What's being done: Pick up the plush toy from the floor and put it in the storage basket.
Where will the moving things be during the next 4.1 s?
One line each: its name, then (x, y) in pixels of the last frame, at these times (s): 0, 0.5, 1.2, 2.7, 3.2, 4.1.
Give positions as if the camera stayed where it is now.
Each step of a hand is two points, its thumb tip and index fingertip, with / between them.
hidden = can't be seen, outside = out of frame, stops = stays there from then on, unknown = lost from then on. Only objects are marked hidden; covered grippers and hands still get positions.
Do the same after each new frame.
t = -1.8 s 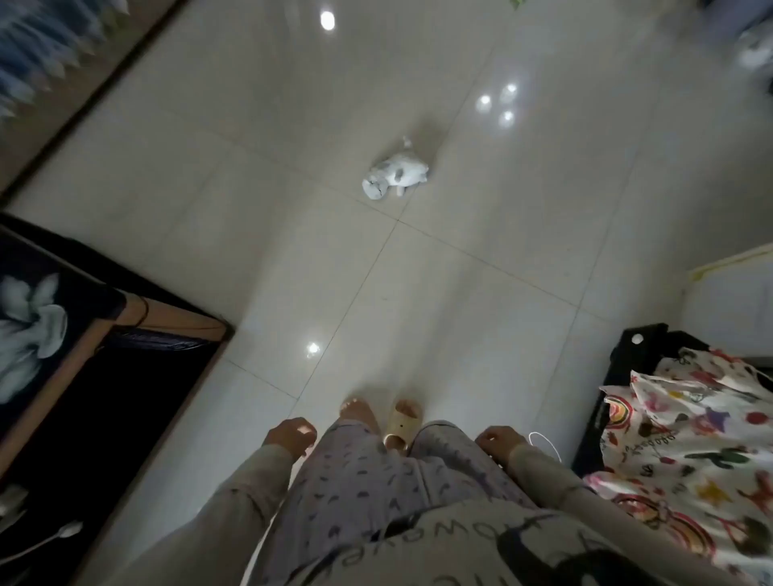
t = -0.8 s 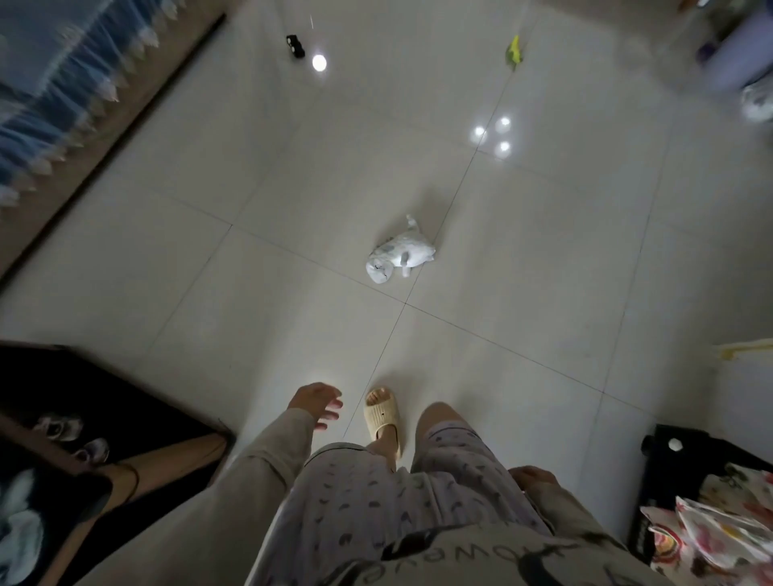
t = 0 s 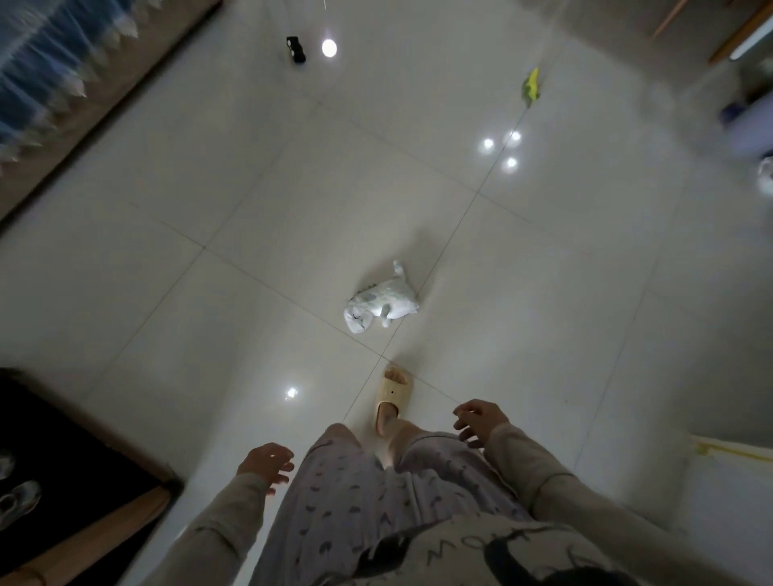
pale green plush dinosaur: (384, 300) (384, 300) (384, 300) (432, 329) (431, 259) (497, 51)
left hand: (285, 461)/(289, 465) (311, 349)/(316, 352) (351, 301)/(350, 303) (357, 318)/(354, 318) (352, 259)/(350, 257) (432, 46)/(429, 48)
right hand: (460, 416)/(454, 417) (464, 364)/(458, 367) (407, 291)/(417, 293) (497, 343)/(495, 344) (498, 264)/(494, 267) (556, 60)/(554, 61)

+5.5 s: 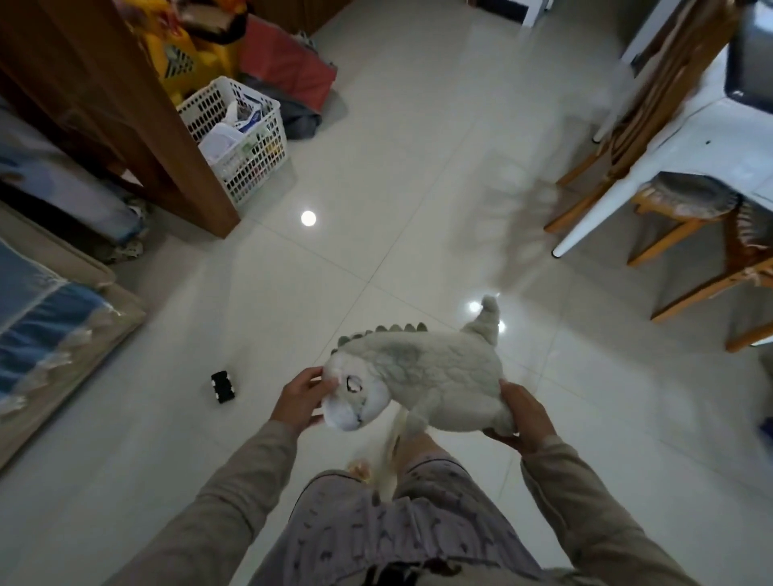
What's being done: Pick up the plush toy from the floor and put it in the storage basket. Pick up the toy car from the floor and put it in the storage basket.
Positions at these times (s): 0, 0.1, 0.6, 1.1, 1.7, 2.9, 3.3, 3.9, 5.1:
pale green plush dinosaur: (419, 378) (417, 353) (391, 239) (342, 166) (316, 74) (230, 27) (221, 67) (219, 137) (220, 144)
left hand: (336, 379)/(336, 374) (339, 355)/(337, 352) (330, 255)/(329, 255) (288, 174)/(285, 174) (266, 76)/(264, 71) (193, 36)/(190, 33) (191, 82)/(190, 82) (196, 152)/(199, 160) (215, 70)/(222, 82)
right hand: (500, 380)/(493, 382) (489, 354)/(484, 358) (447, 215)/(445, 224) (385, 138)/(387, 144) (354, 47)/(357, 61) (257, 0)/(257, 1) (241, 39)/(242, 40) (233, 110)/(233, 115) (275, 34)/(271, 30)

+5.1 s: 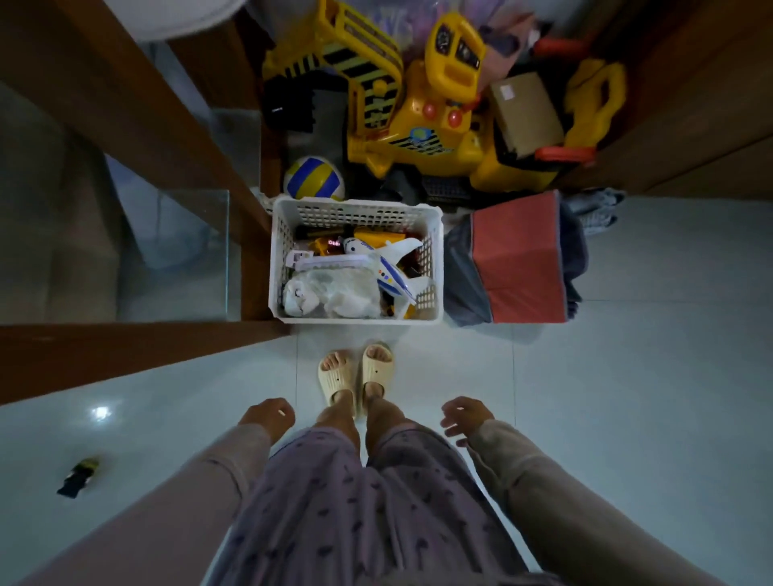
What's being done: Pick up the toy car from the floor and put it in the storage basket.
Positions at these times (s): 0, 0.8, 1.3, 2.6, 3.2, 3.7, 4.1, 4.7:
left hand: (287, 416)/(291, 417) (255, 435)/(267, 433) outside outside outside outside outside outside

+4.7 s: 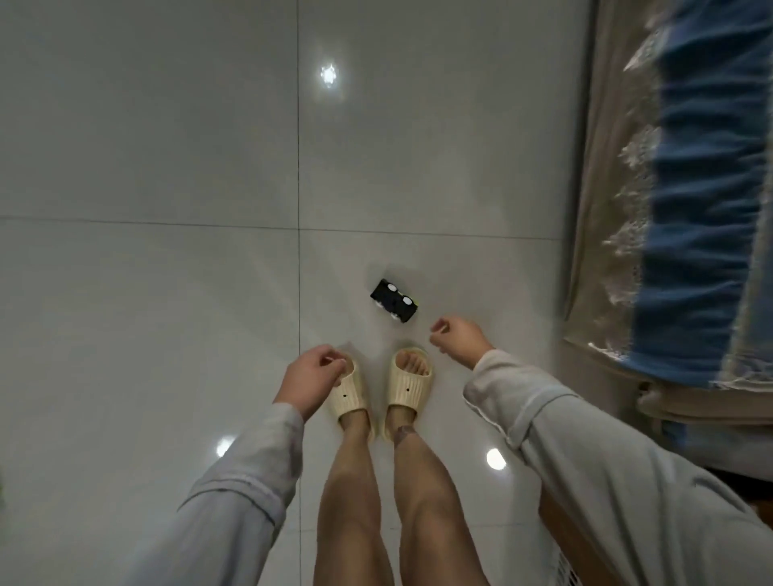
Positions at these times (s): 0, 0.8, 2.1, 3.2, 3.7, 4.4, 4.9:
black toy car with white wheels: (394, 301) (427, 323) outside outside outside outside outside
left hand: (340, 364)/(348, 362) (307, 391)/(316, 389) outside outside outside outside outside
right hand: (433, 339)/(433, 335) (426, 349)/(443, 330) outside outside outside outside outside

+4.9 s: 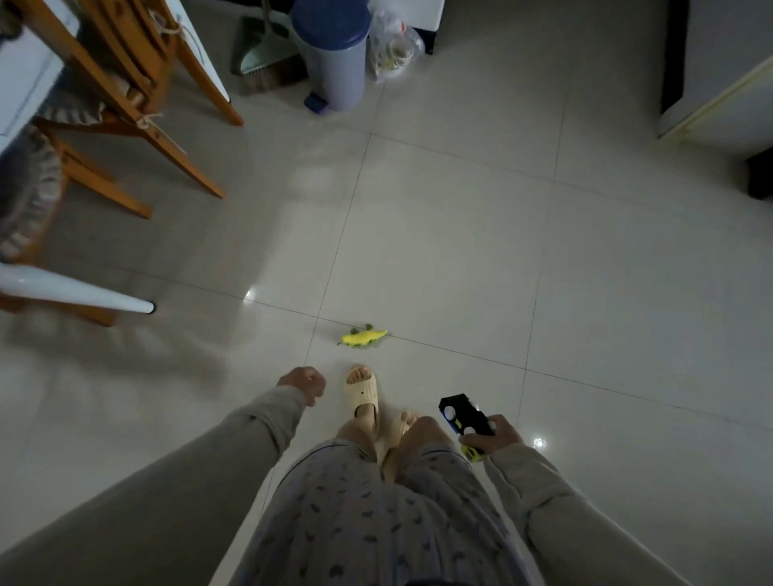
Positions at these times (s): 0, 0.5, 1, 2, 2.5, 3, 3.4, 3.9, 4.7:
black toy car with white wheels: (467, 420) (446, 383) (419, 360) (427, 353) (471, 391) (461, 368) (374, 361) (249, 401) outside
yellow and green toy dinosaur: (364, 337) (364, 337) (364, 335) (333, 365) (282, 423) (301, 499) outside outside outside
left hand: (320, 379)/(323, 387) (328, 358)/(333, 364) (362, 333)/(361, 331) (346, 353)/(356, 349) (289, 428)/(303, 426) (294, 506)/(310, 487) outside outside outside
right hand: (460, 441)/(474, 432) (440, 394)/(458, 386) (416, 368)/(424, 364) (422, 366)/(435, 358) (464, 410)/(482, 398) (469, 386)/(478, 367) (389, 382)/(387, 350) (263, 414)/(262, 386) outside

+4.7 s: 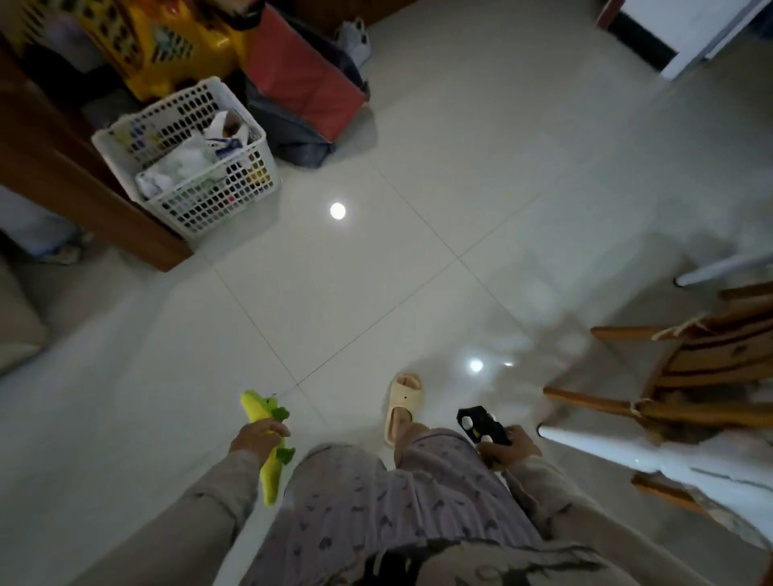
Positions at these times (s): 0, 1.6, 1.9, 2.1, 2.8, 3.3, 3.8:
black toy car with white wheels: (484, 431) (311, 102) (258, 58) (247, 58) (221, 71) (207, 120) (216, 143)
yellow and green toy dinosaur: (267, 445) (197, 215) (176, 185) (150, 161) (97, 95) (153, 138) (161, 167)
left hand: (274, 440)/(287, 438) (203, 208)/(213, 209) (182, 177)/(191, 181) (158, 157)/(166, 152) (99, 90)/(114, 93) (153, 133)/(167, 134) (163, 162)/(152, 160)
right hand: (478, 450)/(496, 441) (313, 107)/(323, 104) (263, 66)/(271, 56) (251, 65)/(259, 56) (224, 81)/(229, 68) (201, 121)/(221, 122) (215, 151)/(228, 141)

